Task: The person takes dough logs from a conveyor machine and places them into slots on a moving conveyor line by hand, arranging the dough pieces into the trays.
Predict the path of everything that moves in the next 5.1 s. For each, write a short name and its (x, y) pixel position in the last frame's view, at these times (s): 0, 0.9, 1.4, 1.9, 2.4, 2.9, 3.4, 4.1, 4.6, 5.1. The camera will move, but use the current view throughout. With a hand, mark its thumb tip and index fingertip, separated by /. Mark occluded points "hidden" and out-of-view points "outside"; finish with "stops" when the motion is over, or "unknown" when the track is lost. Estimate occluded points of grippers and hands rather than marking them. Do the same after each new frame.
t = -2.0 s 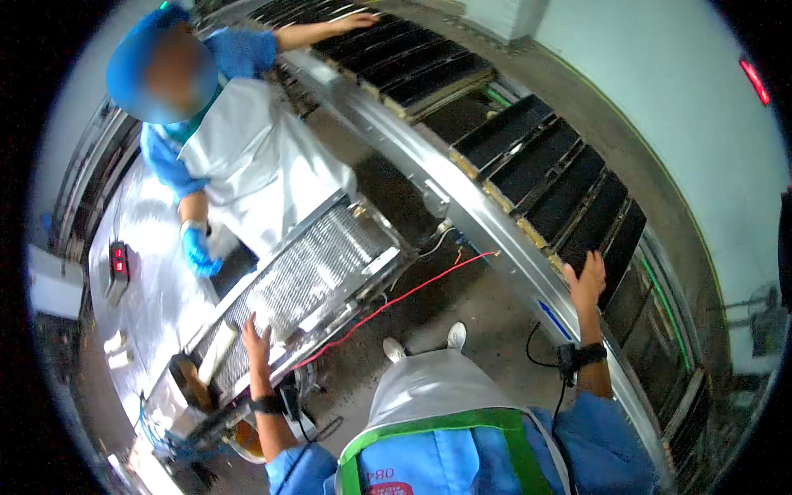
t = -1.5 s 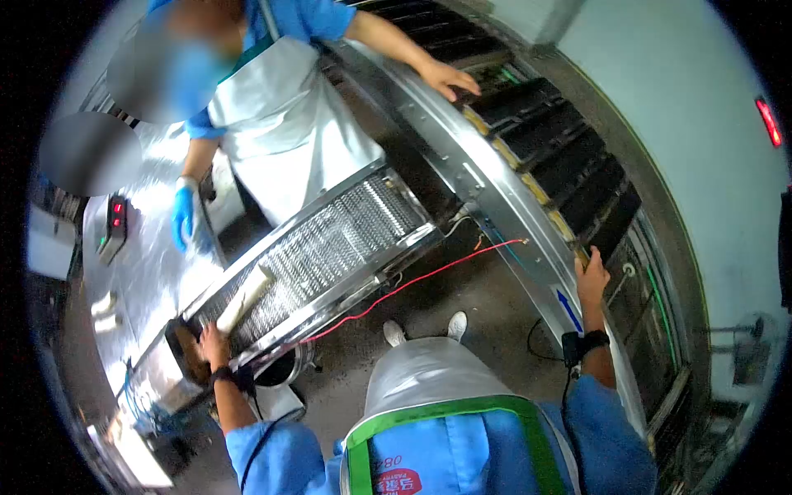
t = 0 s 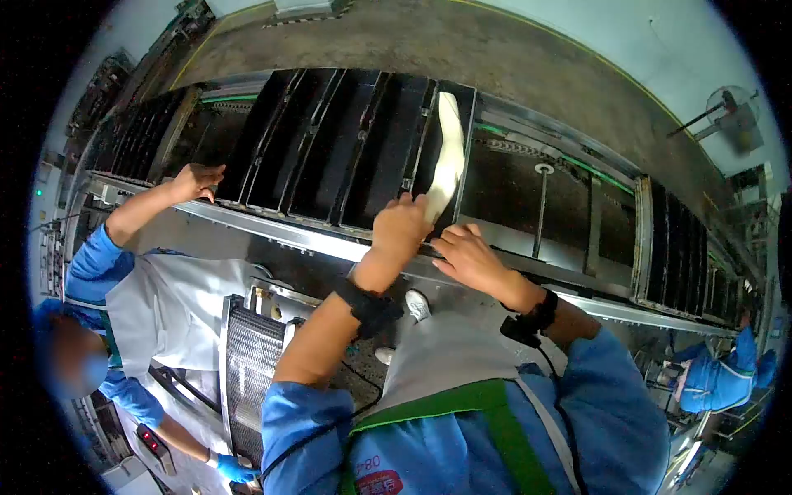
pale dough log: (449, 157) (454, 176) (454, 168) (418, 160) stops
pale dough log: hidden hidden hidden hidden hidden hidden hidden hidden (248, 487) outside
left hand: (426, 222)/(418, 206) (423, 259)/(422, 241) (436, 264)/(435, 253) (330, 363)/(327, 350) (288, 448)/(283, 443) (284, 469)/(280, 464) (280, 471)/(274, 469) (261, 465)/(260, 465) (244, 476)/(259, 481) (219, 299)/(200, 273)
right hand: (439, 264)/(439, 246) (455, 117)/(461, 95) (456, 106)/(471, 88) (425, 281)/(428, 270) (396, 242)/(408, 221) (392, 236)/(408, 217) (396, 244)/(410, 222) (433, 239)/(454, 222) (411, 249)/(427, 229) (398, 265)/(409, 247)

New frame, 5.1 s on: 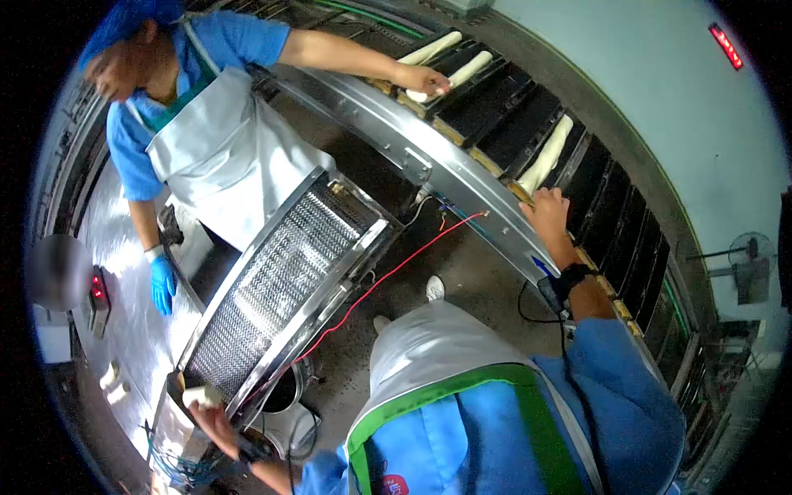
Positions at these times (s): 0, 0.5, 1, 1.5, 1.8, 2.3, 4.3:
pale dough log: (202, 396) (397, 84) (576, 102) (570, 103) (572, 99) (555, 86) (555, 86)
left hand: (388, 136)/(394, 105) (422, 96)/(419, 78) (497, 141)/(498, 129) (508, 147)/(501, 137) (504, 142)/(513, 122) (502, 179)/(503, 166) (209, 380)/(206, 376)
right hand: (523, 206)/(536, 198) (532, 206)/(540, 195) (541, 205)/(549, 198) (541, 202)/(548, 195) (542, 199)/(548, 191) (541, 200)/(547, 192) (542, 219)/(548, 192)

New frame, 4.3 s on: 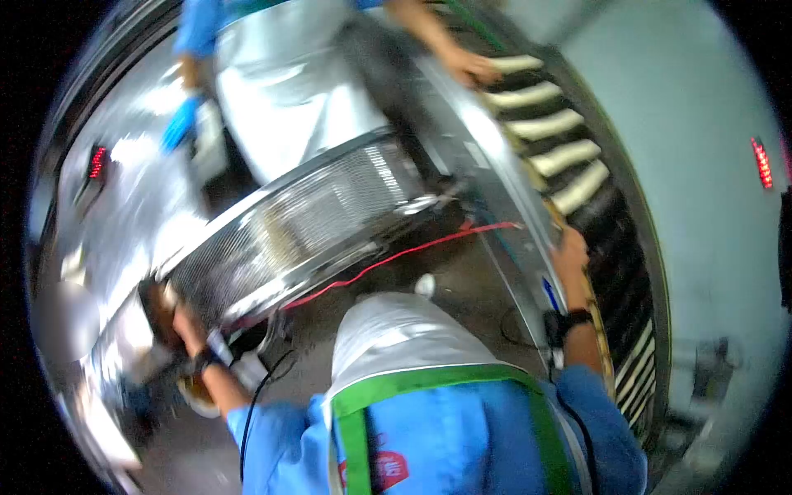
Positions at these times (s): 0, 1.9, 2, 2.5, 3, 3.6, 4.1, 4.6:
pale dough log: (170, 297) (365, 271) (386, 269) (649, 272) (611, 293) stops
left hand: (190, 298)/(187, 294) (470, 172)/(467, 164) (395, 239)/(393, 219) (660, 286)/(664, 271) (582, 305)/(586, 299) (328, 354)/(325, 341) (214, 344)/(208, 341) (181, 342)/(188, 340)
right hand: (553, 248)/(567, 227) (577, 312)/(579, 309) (575, 316)/(579, 314) (569, 335)/(573, 330) (573, 330)/(580, 325) (572, 320)/(577, 314) (581, 321)/(588, 317) (579, 325)/(589, 321)

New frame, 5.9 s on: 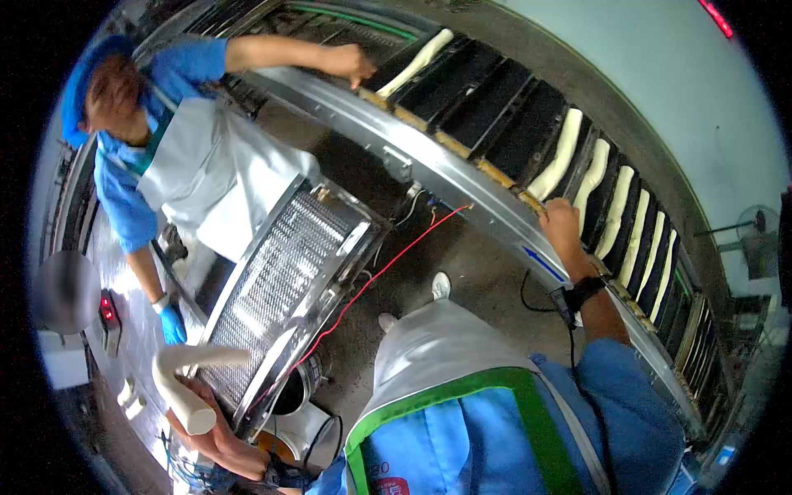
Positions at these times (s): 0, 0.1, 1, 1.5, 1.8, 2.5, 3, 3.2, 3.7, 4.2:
pale dough log: (167, 368) (174, 294) (548, 122) (543, 119) (542, 130) stops
left hand: (195, 392)/(173, 386) (172, 346)/(169, 317) (520, 154)/(515, 148) (505, 160)/(517, 141) (480, 198)/(484, 182) (267, 382)/(263, 374) (237, 385)/(230, 384) (232, 384)/(226, 384) (227, 383)/(223, 388) (204, 374)/(220, 389)
right hand: (543, 214)/(549, 209) (544, 215)/(550, 210) (549, 212)/(555, 207) (548, 211)/(553, 203) (552, 222)/(557, 213) (548, 216)/(559, 212) (552, 207)/(563, 200) (559, 202)/(570, 193) stops

